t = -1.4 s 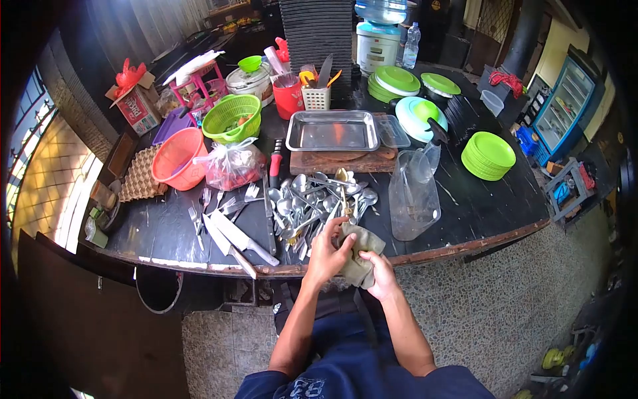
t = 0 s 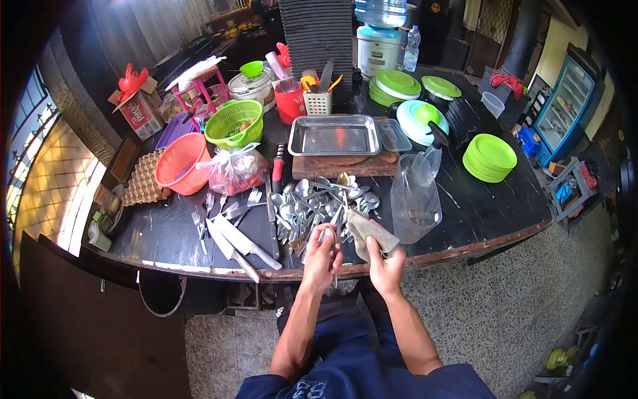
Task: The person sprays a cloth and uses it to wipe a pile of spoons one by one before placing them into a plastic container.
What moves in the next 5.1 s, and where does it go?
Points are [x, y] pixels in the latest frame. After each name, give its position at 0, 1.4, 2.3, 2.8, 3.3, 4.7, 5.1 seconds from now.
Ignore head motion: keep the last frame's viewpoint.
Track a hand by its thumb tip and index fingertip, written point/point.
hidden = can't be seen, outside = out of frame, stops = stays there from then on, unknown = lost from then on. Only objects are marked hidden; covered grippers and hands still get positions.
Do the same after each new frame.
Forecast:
grey-beige wiping cloth: [369, 235] [357, 233] [353, 248] [343, 263] [350, 248] [348, 260] [354, 249]
left hand: [329, 230]/[335, 227] [342, 242]/[339, 226] [341, 239]/[340, 230] [316, 226]/[320, 226] [342, 248]/[336, 220] [327, 233]/[333, 232] [338, 239]/[342, 235]
right hand: [370, 238]/[370, 227] [357, 243]/[348, 226] [341, 246]/[340, 251] [336, 271]/[341, 262] [352, 254]/[344, 232] [336, 266]/[338, 260] [355, 245]/[358, 232]

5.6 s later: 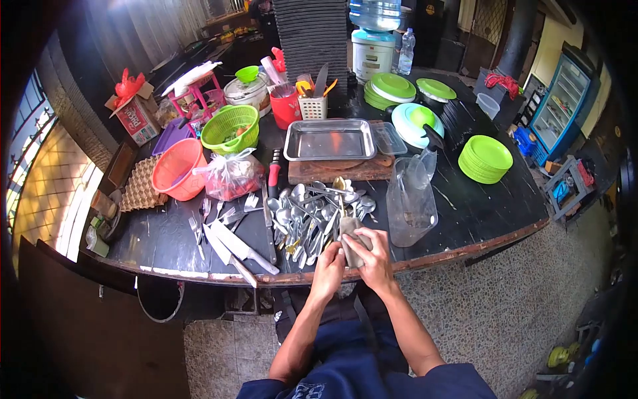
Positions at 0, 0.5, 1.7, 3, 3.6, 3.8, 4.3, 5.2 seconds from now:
grey-beige wiping cloth: [353, 242] [357, 241] [369, 276] [356, 289] [353, 286] [353, 288] [353, 288] [357, 236]
first bunch of steel spoons: [340, 251] [345, 243] [339, 190] [417, 207] [408, 203] stops
second bunch of steel spoons: hidden hidden hidden hidden hidden hidden [301, 196] [344, 249]
left hand: [343, 248]/[350, 248] [343, 245]/[336, 248] [344, 181]/[348, 178] [423, 210]/[429, 201] [331, 211]/[332, 206] [341, 215]/[337, 209] [313, 205]/[313, 202] [349, 242]/[353, 233]
right hand: [360, 253]/[347, 235] [351, 244]/[344, 243] [365, 276]/[362, 272] [354, 294]/[352, 286] [353, 289]/[353, 282] [353, 291]/[353, 284] [352, 290]/[352, 284] [363, 249]/[351, 231]

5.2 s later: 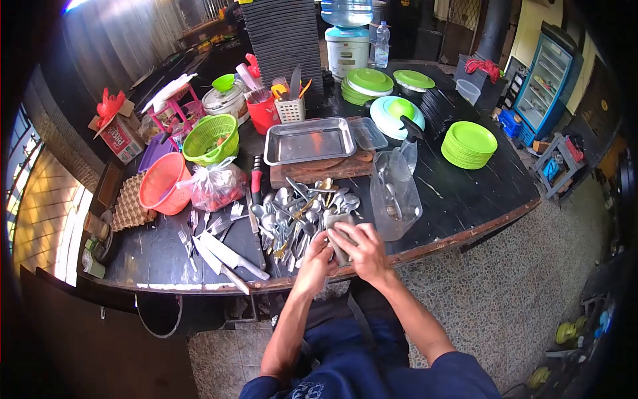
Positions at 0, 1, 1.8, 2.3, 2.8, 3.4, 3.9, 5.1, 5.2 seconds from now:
grey-beige wiping cloth: [340, 235] [347, 231] [338, 259] [346, 264] [329, 272] [340, 275] [336, 249] [352, 263] [358, 263]
second bunch of steel spoons: [328, 249] [328, 245] [323, 265] [305, 250] [309, 252] [305, 262] [326, 255] [336, 245] [339, 235]
left hand: [332, 241]/[336, 232] [326, 248]/[327, 238] [316, 238]/[321, 240] [284, 232]/[285, 237] [295, 235]/[296, 238] [274, 230]/[283, 233] [333, 246]/[340, 236] [336, 230]/[334, 227] [340, 221]/[337, 219]
right hand: [348, 247]/[332, 230] [347, 230]/[338, 214] [323, 265]/[323, 261] [338, 264]/[336, 262] [337, 278]/[325, 257] [338, 275]/[342, 270] [347, 257]/[332, 238] [336, 270]/[338, 263] [342, 271]/[345, 266]

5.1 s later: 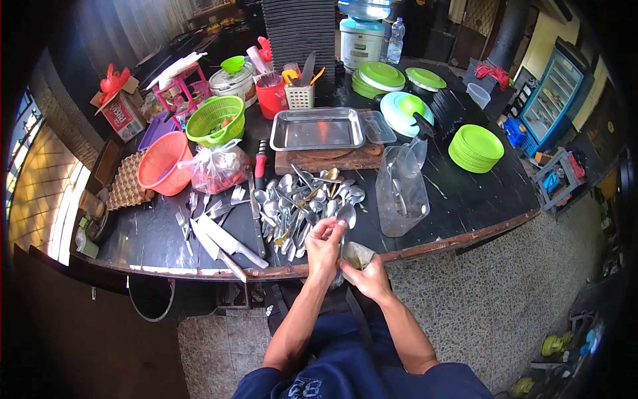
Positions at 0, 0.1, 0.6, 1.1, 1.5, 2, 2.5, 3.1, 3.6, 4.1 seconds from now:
grey-beige wiping cloth: [357, 256] [362, 257] [367, 274] [360, 278] [357, 279] [356, 280] [357, 278] [348, 280] stops
second bunch of steel spoons: [342, 237] [346, 227] [407, 182] [410, 201] [412, 204] [408, 203] stops
left hand: [343, 222]/[341, 219] [348, 213]/[345, 211] [410, 172]/[411, 167] [403, 198]/[414, 196] [405, 206]/[414, 206] [410, 208]/[420, 198] [338, 176]/[340, 167] [298, 214]/[304, 207] [302, 213]/[306, 212] [302, 220]/[301, 214]
right hand: [340, 263]/[342, 256] [346, 265]/[349, 259] [357, 280]/[358, 271] [352, 284]/[354, 271] [349, 286]/[353, 273] [346, 287]/[349, 272] [348, 286]/[350, 274] [340, 286]/[343, 277] stops

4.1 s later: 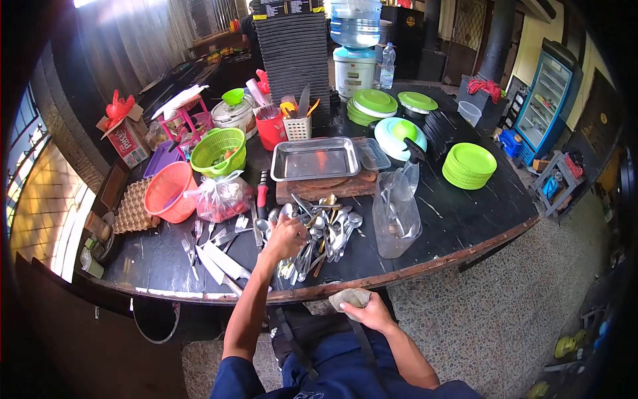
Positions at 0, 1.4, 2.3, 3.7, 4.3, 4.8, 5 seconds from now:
grey-beige wiping cloth: [350, 298] [321, 265] [322, 281] [333, 262] [341, 250] [349, 245] [336, 251]
third bunch of steel spoons: [294, 237] [311, 258] [309, 249] [325, 279] [332, 277] [336, 252] [321, 252]
left hand: [302, 246]/[302, 240] [307, 245]/[323, 241] [301, 240]/[309, 229] [325, 265]/[324, 238] [333, 260]/[332, 238] [337, 260]/[334, 247] [323, 257]/[309, 250]
right hand: [343, 305]/[344, 297] [336, 271]/[319, 245] [334, 292]/[320, 262] [342, 273]/[327, 250] [347, 260]/[333, 246] [347, 241]/[342, 228] [329, 252]/[323, 250]

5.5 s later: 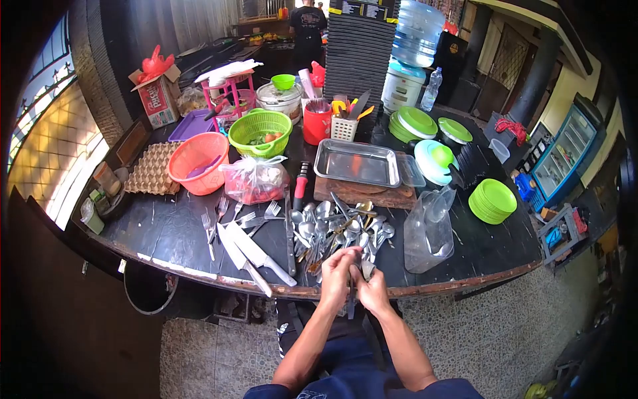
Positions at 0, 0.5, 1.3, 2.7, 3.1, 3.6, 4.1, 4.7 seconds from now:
grey-beige wiping cloth: [365, 270] [352, 288] [363, 289] [383, 291] [392, 298] [386, 302] [376, 296] [375, 298]
third bunch of steel spoons: [353, 280] [335, 264] [343, 260] [429, 212] [449, 246] [443, 249] [437, 241] [437, 241]
left hand: [353, 255]/[357, 246] [324, 235]/[329, 235] [337, 233]/[338, 235] [436, 203]/[447, 202] [458, 237]/[467, 236] [446, 248]/[456, 245] [359, 247]/[357, 232] [351, 236]/[347, 233]
right hand: [353, 266]/[350, 268] [342, 289]/[347, 284] [370, 289]/[359, 268] [381, 291]/[384, 283] [384, 295]/[388, 287] [377, 300]/[381, 290] [375, 297]/[376, 289] [374, 299]/[375, 290]

